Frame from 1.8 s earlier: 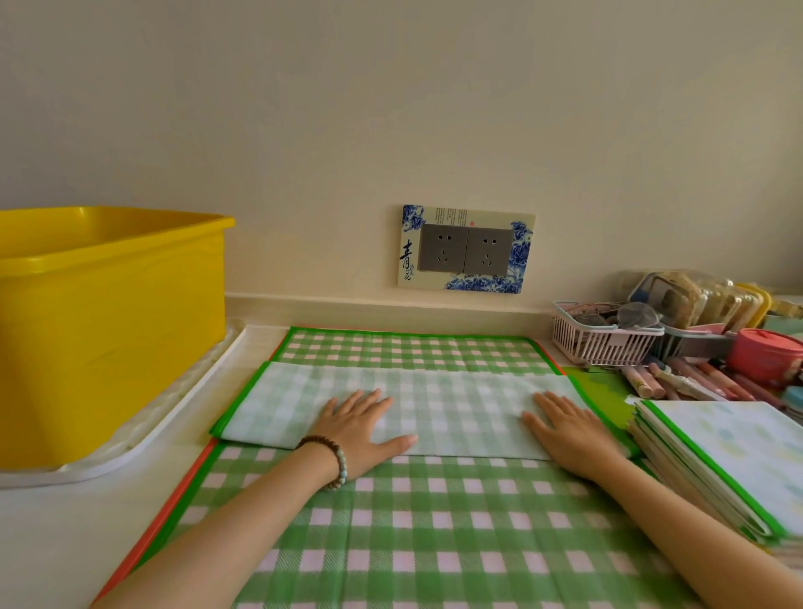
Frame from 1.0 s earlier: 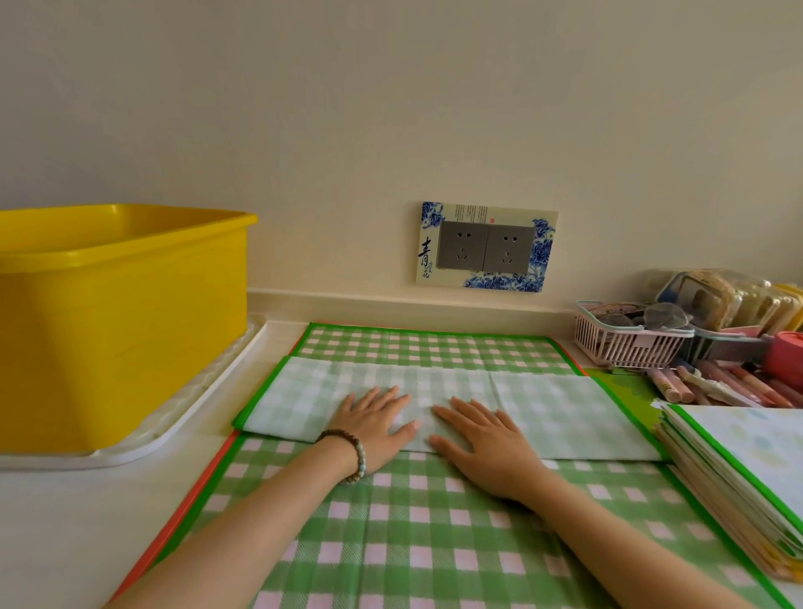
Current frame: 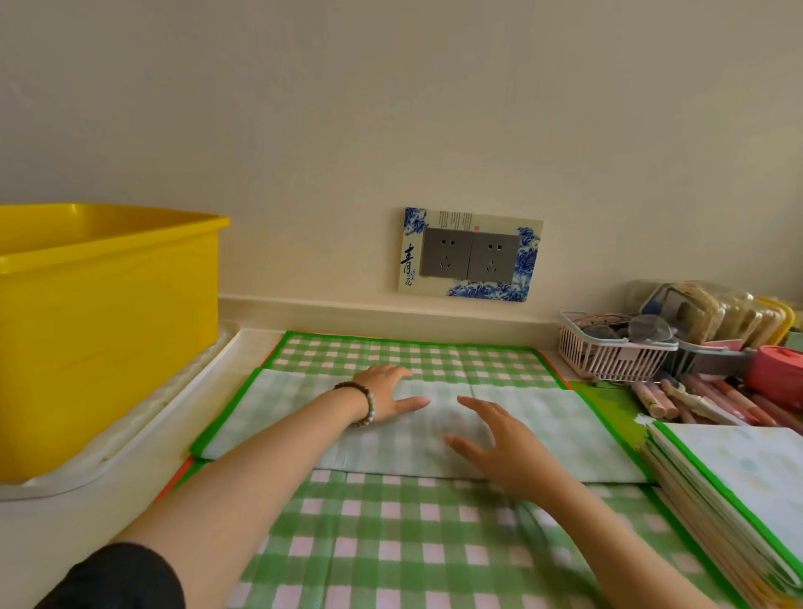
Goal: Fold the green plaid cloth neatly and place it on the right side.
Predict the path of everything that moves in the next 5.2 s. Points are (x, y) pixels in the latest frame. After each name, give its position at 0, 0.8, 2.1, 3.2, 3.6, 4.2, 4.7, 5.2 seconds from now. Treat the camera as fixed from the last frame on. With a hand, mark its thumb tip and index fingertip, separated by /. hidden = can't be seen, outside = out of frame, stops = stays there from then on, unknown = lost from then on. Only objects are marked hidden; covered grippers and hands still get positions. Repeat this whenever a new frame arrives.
green plaid cloth with white backing: (422, 424) (404, 442) (425, 471) (417, 443) (425, 428) stops
left hand: (430, 400)/(409, 372) (414, 361)/(413, 355) (357, 561)/(379, 491) (347, 515)/(354, 495) (371, 468)/(349, 417) (393, 532)/(402, 473) (395, 557)/(397, 474) (394, 550)/(390, 467)
right hand: (443, 432)/(455, 391) (485, 394)/(516, 368) (511, 499)/(468, 467) (485, 486)/(489, 492) (477, 446)/(493, 443) (418, 536)/(398, 480) (491, 560)/(454, 494) (481, 512)/(454, 462)

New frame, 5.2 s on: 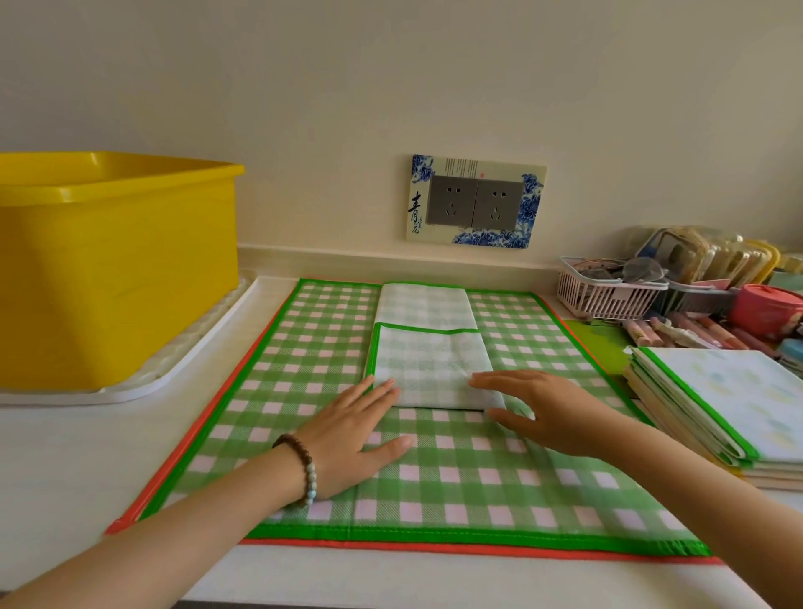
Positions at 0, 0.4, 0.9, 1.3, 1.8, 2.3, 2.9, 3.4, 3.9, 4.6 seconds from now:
green plaid cloth with white backing: (432, 348) (426, 348) (442, 381) (443, 413) (442, 414) (434, 348) (423, 362) (433, 364) stops
left hand: (412, 438)/(405, 382) (403, 415)/(399, 376) (352, 403)/(419, 381) (353, 445)/(405, 448) (371, 428)/(408, 393) (389, 376)/(374, 383) (402, 353)/(392, 328) (405, 364)/(391, 336) stops
right hand: (484, 413)/(461, 377) (481, 390)/(456, 375) (530, 460)/(499, 436) (542, 454)/(463, 420) (506, 455)/(469, 419) (484, 376)/(492, 366) (439, 342)/(443, 323) (463, 345)/(487, 337) (468, 338)/(494, 346) (462, 342)/(486, 345)

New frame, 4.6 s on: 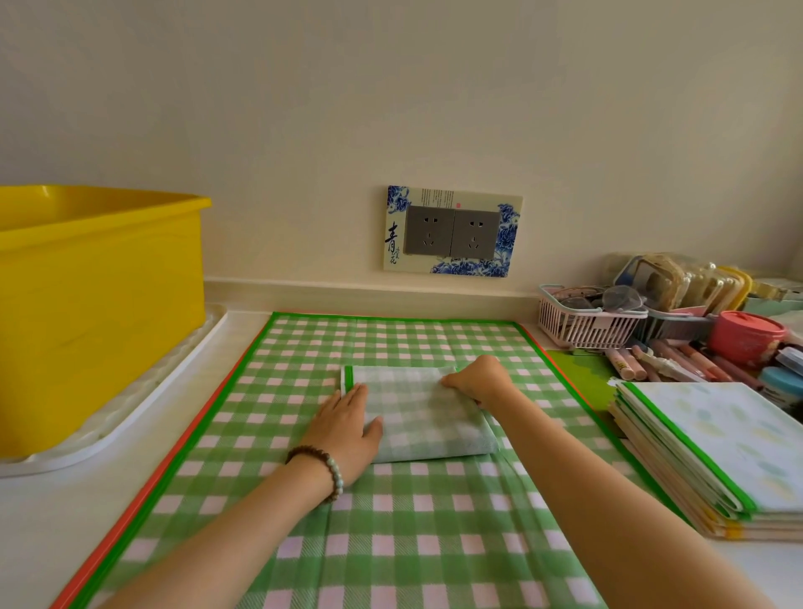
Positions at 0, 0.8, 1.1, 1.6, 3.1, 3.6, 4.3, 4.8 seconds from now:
green plaid cloth with white backing: (412, 412) (410, 412) (410, 412) (410, 412) (418, 404) (506, 353) (732, 431) (717, 435)
left hand: (382, 410)/(366, 375) (381, 413)/(372, 383) (384, 417)/(374, 385) (383, 385)/(381, 361) (378, 425)/(346, 383) (444, 350)/(442, 370) (689, 426)/(678, 431) (687, 431)/(664, 437)
right hand: (443, 379)/(468, 382) (400, 382)/(400, 357) (417, 402)/(432, 374) (417, 389)/(427, 366) (448, 402)/(461, 396) (543, 342)/(533, 324) (791, 428)/(772, 413) (771, 430)/(775, 423)

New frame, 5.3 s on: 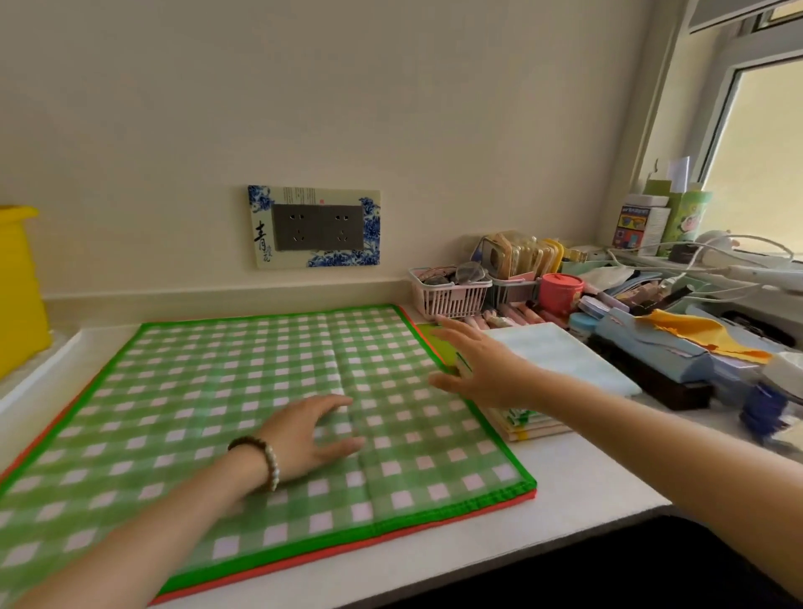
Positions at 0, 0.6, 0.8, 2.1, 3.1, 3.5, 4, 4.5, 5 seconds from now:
green plaid cloth with green trim: (270, 396) (270, 396) (270, 396) (286, 382) (274, 384) stops
left hand: (373, 440)/(356, 396) outside/(234, 469) outside/(233, 482) (264, 404)/(255, 364) (262, 420)/(254, 378) (265, 414)/(253, 379) (253, 419)/(256, 385) (157, 433)/(168, 401) (218, 435)/(228, 413)
right hand: (422, 377)/(422, 325) (286, 562)/(268, 470) (291, 577)/(265, 485) (293, 335)/(298, 323) (397, 374)/(402, 355) (308, 393)/(304, 369) (272, 415)/(268, 388) (273, 416)/(267, 388) (279, 415)/(272, 402)

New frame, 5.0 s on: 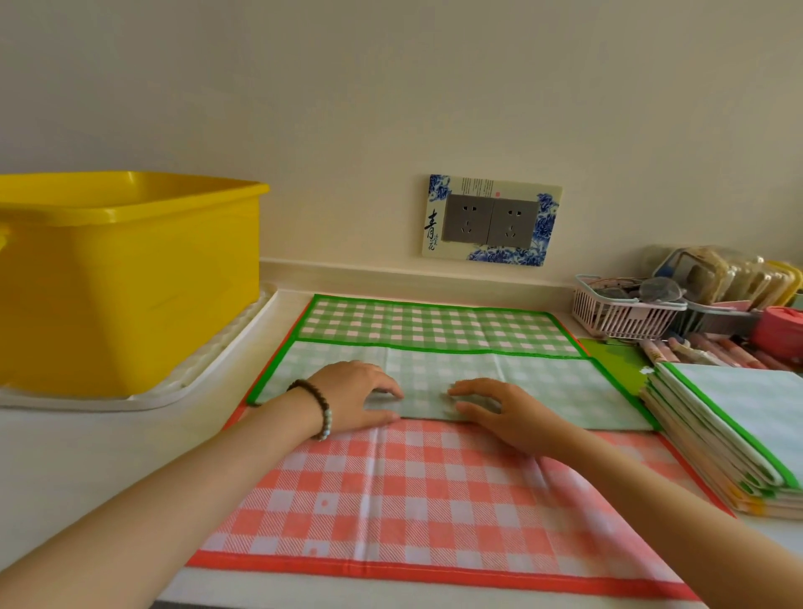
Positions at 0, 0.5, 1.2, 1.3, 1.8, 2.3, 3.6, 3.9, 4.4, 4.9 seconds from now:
green plaid cloth with green trim: (437, 374) (444, 368) (451, 391) (452, 387) (446, 383) (440, 379) stops
left hand: (402, 412)/(405, 392) (390, 376)/(394, 391) (396, 356)/(417, 335) (414, 358)/(430, 349) (437, 387)/(429, 364) (422, 384)/(421, 359) (420, 386)/(420, 358) (407, 388)/(410, 363) (380, 355)/(357, 351) (457, 351)/(431, 340)
right hand: (455, 406)/(445, 391) (507, 402)/(498, 397) (505, 362)/(508, 367) (499, 358)/(501, 361) (484, 348)/(482, 347) (435, 372)/(430, 357) (439, 403)/(441, 369) (439, 403)/(441, 370) (438, 401)/(446, 366) (470, 389)/(477, 363)

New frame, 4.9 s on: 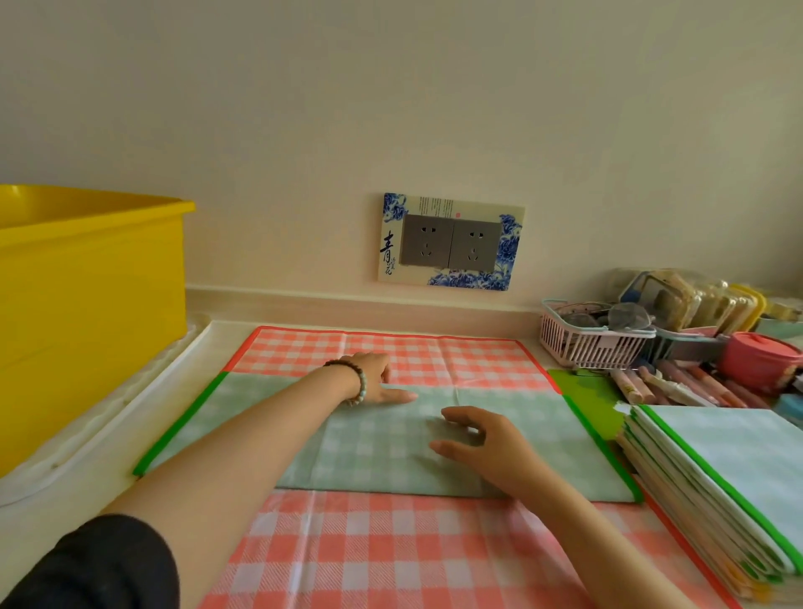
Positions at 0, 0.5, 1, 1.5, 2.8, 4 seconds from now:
green plaid cloth with green trim: (391, 437) (403, 424) (396, 452) (400, 468) (395, 445) (395, 419)
left hand: (416, 395)/(387, 379) (411, 350)/(406, 337) (349, 395)/(337, 391) (353, 464)/(360, 432) (305, 518)/(337, 463) (367, 533)/(372, 466)
right hand: (430, 445)/(438, 410) (457, 394)/(485, 360) (452, 445)/(468, 406) (479, 443)/(472, 412) (482, 495)/(458, 468) (395, 522)/(372, 471)

